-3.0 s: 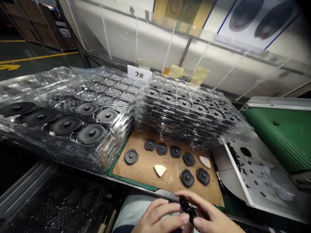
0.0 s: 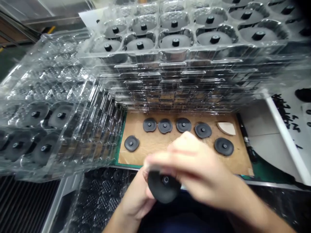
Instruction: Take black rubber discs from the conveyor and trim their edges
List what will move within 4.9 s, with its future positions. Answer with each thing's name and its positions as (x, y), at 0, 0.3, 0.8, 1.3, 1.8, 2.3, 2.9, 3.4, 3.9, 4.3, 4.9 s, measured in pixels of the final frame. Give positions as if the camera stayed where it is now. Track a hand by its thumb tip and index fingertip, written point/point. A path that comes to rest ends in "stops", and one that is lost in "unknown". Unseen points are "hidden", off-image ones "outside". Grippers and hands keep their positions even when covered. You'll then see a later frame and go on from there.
black rubber disc: hidden (156, 172) (150, 159) (154, 156) (157, 159) (175, 163) (176, 166) (166, 159) (164, 162) (158, 161) (156, 163)
cream wedge-shaped sponge: hidden (168, 154) (167, 151) (174, 147) (153, 175) (188, 168) (189, 133) (176, 139) (161, 146) (169, 165) (169, 174)
right hand: (166, 170)/(148, 171) (172, 152)/(164, 148) (170, 153)/(166, 147) (170, 151)/(165, 144) (159, 168)/(146, 164) (193, 169)/(182, 161) (192, 134)/(186, 121) (176, 166)/(169, 156) (179, 157)/(166, 148) (178, 166)/(167, 158) (180, 177)/(166, 172)

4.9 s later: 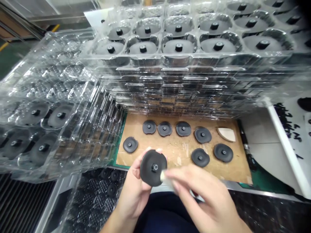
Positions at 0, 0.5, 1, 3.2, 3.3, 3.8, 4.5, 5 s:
black rubber disc: (154, 168) (155, 162) hidden (154, 184) (148, 176) (148, 176) (156, 181) (153, 173)
cream wedge-shaped sponge: (166, 179) (190, 171) (151, 173) hidden (167, 150) (146, 167) (154, 163) (186, 163)
left hand: (151, 186)/(150, 150) (146, 168)/(153, 149) (163, 182)/(166, 159) (144, 196)/(157, 158) (136, 193)/(151, 153) (146, 178)/(151, 153) (149, 180)/(159, 152) (143, 182)/(153, 153)
right hand: (177, 183)/(164, 178) (188, 167)/(182, 160) (168, 190)/(152, 173) (158, 174)/(141, 175) (170, 152)/(160, 148) (162, 169)/(150, 156) (172, 165)/(155, 167) (186, 162)/(180, 155)

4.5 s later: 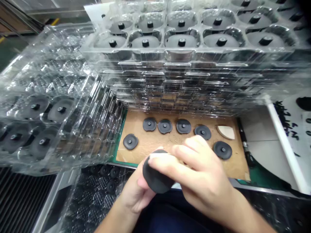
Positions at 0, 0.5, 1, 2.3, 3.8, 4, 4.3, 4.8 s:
black rubber disc: (158, 175) (155, 168) (156, 182) (160, 200) (157, 185) (154, 192) (141, 176) (150, 170)
cream wedge-shaped sponge: (156, 157) (187, 160) (143, 158) hidden hidden hidden (158, 153) (162, 151)
left hand: (151, 174)/(161, 148) (145, 176)/(155, 149) (155, 187)/(163, 153) (156, 186)/(166, 158) (149, 199)/(165, 167) (148, 192)/(162, 160) (123, 181)/(147, 157) (159, 189)/(124, 147)
right hand: (175, 159)/(157, 161) (187, 159)/(181, 152) (166, 173)/(149, 166) (166, 179)/(147, 188) (165, 174)/(148, 177) (168, 168)/(149, 172) (163, 146)/(158, 145) (174, 161)/(168, 158)

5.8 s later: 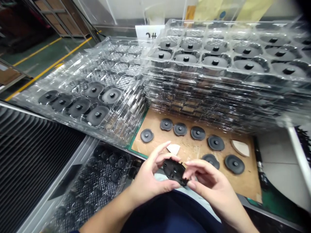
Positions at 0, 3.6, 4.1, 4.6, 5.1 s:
black rubber disc: (175, 172) hidden (76, 85) stops
black rubber disc: hidden hidden hidden (214, 206) (168, 154)

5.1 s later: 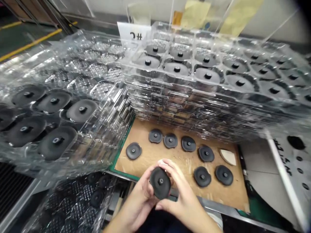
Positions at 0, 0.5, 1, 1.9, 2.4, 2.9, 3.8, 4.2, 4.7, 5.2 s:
black rubber disc: (160, 183) (151, 152) (159, 155) (169, 172) (194, 206) (188, 231) (149, 176) (159, 193) (175, 193) (173, 182)
cream wedge-shaped sponge: (164, 163) (164, 159) (165, 155) (172, 188) (209, 210) (188, 183) (170, 160) (160, 186) (180, 209) (190, 190)
left hand: (152, 185)/(160, 165) (142, 153)/(147, 143) (156, 157)/(156, 144) (170, 180)/(167, 161) (197, 229)/(190, 181) (186, 215)/(186, 188) (144, 178)/(149, 161) (166, 190)/(163, 166) (186, 207)/(175, 169) (180, 190)/(169, 159)
right hand: (155, 203)/(160, 166) (164, 170)/(158, 166) (172, 158)/(159, 151) (181, 191)/(171, 177) (216, 217)/(201, 201) (196, 203)/(174, 197) (168, 160)/(166, 153) (163, 193)/(152, 189) (190, 210)/(178, 204) (197, 201)/(186, 194)

